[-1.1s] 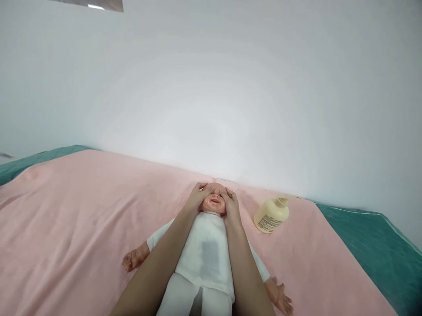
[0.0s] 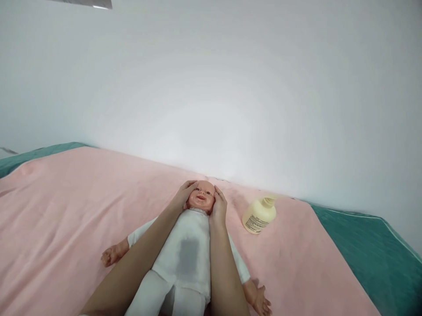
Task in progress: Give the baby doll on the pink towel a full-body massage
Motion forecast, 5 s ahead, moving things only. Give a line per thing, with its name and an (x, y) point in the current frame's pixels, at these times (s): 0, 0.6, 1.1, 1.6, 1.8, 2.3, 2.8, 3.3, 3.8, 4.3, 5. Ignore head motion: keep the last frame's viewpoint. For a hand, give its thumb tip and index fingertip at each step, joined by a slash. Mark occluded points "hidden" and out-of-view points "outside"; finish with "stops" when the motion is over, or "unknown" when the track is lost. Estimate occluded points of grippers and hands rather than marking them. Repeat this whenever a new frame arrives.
baby doll in white outfit: (187, 248) (186, 250) (188, 251) (185, 256) (184, 259) (186, 256) stops
left hand: (200, 180)/(199, 183) (196, 182)/(198, 182) (195, 183)/(199, 181) (194, 190)/(195, 185) (199, 203)/(194, 185) (199, 203)/(193, 184) (194, 197)/(194, 184) (199, 199)/(196, 183) (195, 195)/(195, 182) (198, 199)/(195, 183) (192, 191)/(194, 182)
right hand: (214, 191)/(214, 186) (215, 192)/(214, 185) (213, 192)/(213, 185) (207, 194)/(215, 187) (200, 205)/(217, 191) (201, 203)/(215, 190) (209, 199)/(216, 190) (203, 201)/(216, 190) (211, 198)/(216, 190) (203, 201)/(216, 190) (212, 198)/(216, 191)

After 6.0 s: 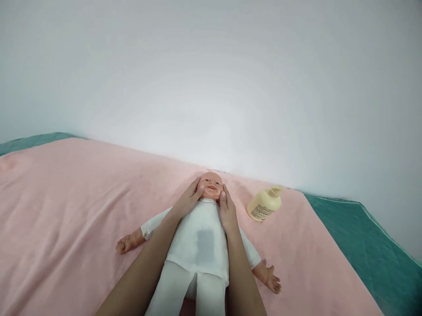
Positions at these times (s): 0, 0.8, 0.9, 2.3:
left hand: (204, 185)/(203, 176) (202, 183)/(201, 176) (204, 184)/(202, 175) (210, 193)/(204, 176)
right hand: (223, 190)/(224, 183) (224, 190)/(224, 183) (220, 191)/(224, 183) (213, 194)/(224, 183)

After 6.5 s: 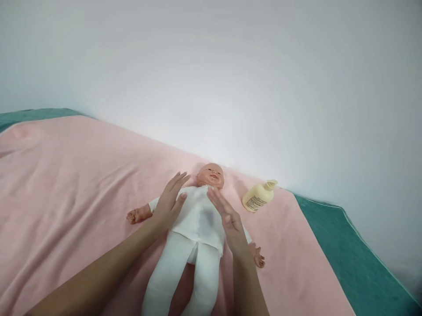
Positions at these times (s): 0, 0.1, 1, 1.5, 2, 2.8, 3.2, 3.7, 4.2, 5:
left hand: (187, 193)/(191, 175) (184, 189)/(190, 178) (205, 227)/(215, 221) (207, 220)/(215, 206) (188, 197)/(192, 188) (184, 197)/(191, 189) (212, 219)/(218, 212) (211, 218)/(217, 204) (189, 195)/(192, 187) (198, 202)/(203, 188)
right hand: (233, 210)/(212, 191) (212, 221)/(196, 211) (201, 228)/(220, 195) (204, 233)/(222, 194) (207, 220)/(219, 194) (201, 214)/(209, 193) (210, 230)/(221, 199) (211, 237)/(223, 200) (202, 230)/(201, 206) (209, 224)/(219, 198)

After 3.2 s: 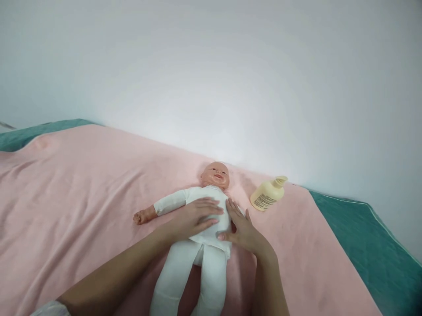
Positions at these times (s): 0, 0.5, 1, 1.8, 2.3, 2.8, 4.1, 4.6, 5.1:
left hand: (215, 220)/(223, 212) (216, 219)/(222, 203) (193, 196)/(196, 188) (202, 202)/(206, 188) (218, 231)/(226, 223) (195, 197)/(199, 187) (190, 196)/(196, 188) (170, 199)/(170, 182) (145, 215)/(143, 210)
right hand: (215, 231)/(226, 199) (217, 238)/(228, 200) (205, 231)/(204, 207) (214, 224)/(224, 198) (218, 236)/(227, 201) (218, 237)/(227, 202) (207, 211)/(220, 193) (267, 254)/(271, 238) (269, 264)/(271, 254)

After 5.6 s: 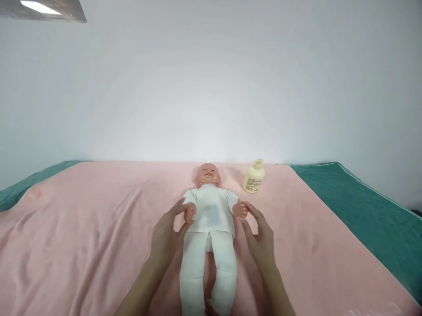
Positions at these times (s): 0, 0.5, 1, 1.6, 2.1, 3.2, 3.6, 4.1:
left hand: (187, 217)/(184, 203) (209, 224)/(210, 206) (156, 203)/(155, 197) (158, 204)/(156, 200) (202, 222)/(209, 215) (150, 211)/(151, 206) (165, 205)/(162, 201) (197, 222)/(205, 209)
right hand: (244, 217)/(245, 204) (222, 227)/(214, 217) (263, 208)/(265, 202) (262, 209)/(269, 202) (223, 223)/(219, 212) (267, 208)/(266, 203) (259, 207)/(266, 201) (225, 222)/(220, 211)

